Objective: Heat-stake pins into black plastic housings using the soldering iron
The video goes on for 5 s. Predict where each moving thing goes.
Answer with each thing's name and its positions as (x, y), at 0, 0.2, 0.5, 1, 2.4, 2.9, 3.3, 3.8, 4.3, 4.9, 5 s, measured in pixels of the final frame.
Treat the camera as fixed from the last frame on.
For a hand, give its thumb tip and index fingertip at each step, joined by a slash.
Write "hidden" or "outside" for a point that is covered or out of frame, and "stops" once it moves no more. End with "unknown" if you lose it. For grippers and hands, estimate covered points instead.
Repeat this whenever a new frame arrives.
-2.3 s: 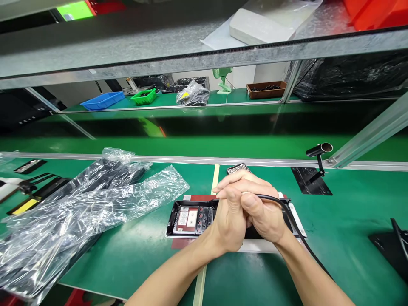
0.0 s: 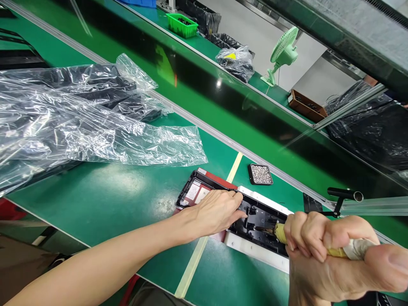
right hand: outside/(330, 250) outside/(331, 251) (395, 250)/(332, 251) (389, 248)/(328, 250) outside/(326, 253) (390, 247)/(327, 253) (395, 249)/(329, 254) (392, 247)/(329, 253) (391, 246)/(327, 252) outside/(329, 252) (398, 245)/(329, 252)

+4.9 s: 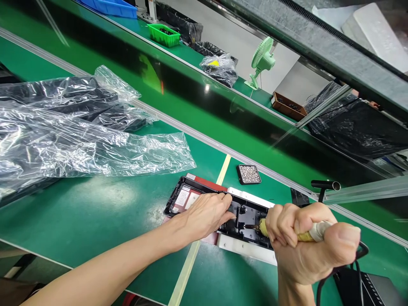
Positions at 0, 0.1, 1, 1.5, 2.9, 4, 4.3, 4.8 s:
yellow-handled soldering iron with black cord: (287, 230) (287, 230) (289, 231) (288, 231) (289, 232) (291, 230) (291, 231) (298, 233)
right hand: (358, 226)/(301, 237) (348, 223)/(301, 237) (352, 225)/(301, 237) (339, 218)/(299, 234) (340, 219)/(301, 236) (344, 215)/(304, 236) (343, 215)/(304, 236) (366, 224)/(314, 246)

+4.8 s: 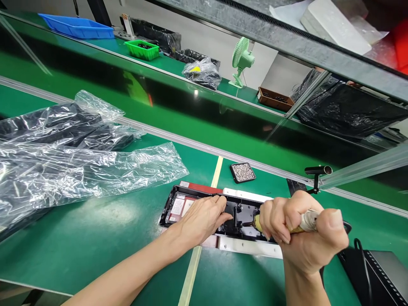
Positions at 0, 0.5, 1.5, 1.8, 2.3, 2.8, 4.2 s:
yellow-handled soldering iron with black cord: (280, 224) (285, 202) (275, 195) (279, 193) (282, 193) (284, 194) (287, 190)
right hand: (335, 205)/(297, 234) (336, 173)/(298, 201) (310, 168)/(284, 192) (305, 169)/(281, 193) (308, 170)/(282, 192) (303, 172)/(280, 194) (295, 175)/(278, 195)

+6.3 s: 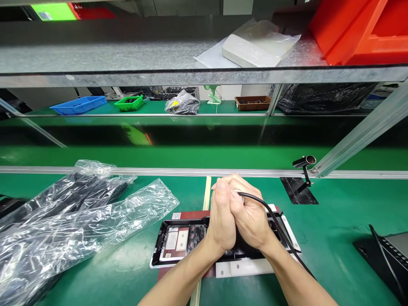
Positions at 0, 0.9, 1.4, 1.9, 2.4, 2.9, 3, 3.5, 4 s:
left hand: (218, 178)/(235, 203) (220, 178)/(243, 200) (221, 177)/(244, 201) (222, 176)/(229, 204) (221, 177)/(246, 205) (222, 181)/(248, 204) stops

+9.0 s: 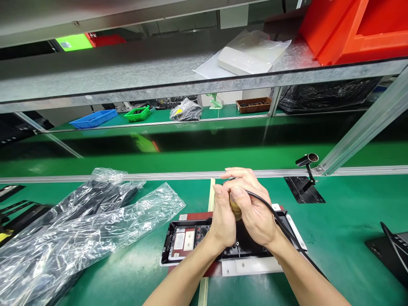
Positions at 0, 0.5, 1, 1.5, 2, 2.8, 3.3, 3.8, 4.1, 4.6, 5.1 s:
right hand: (233, 188)/(220, 193) (230, 185)/(213, 184) (229, 186)/(212, 185) (227, 187)/(210, 189) (228, 188)/(218, 196) (228, 187)/(220, 194) stops

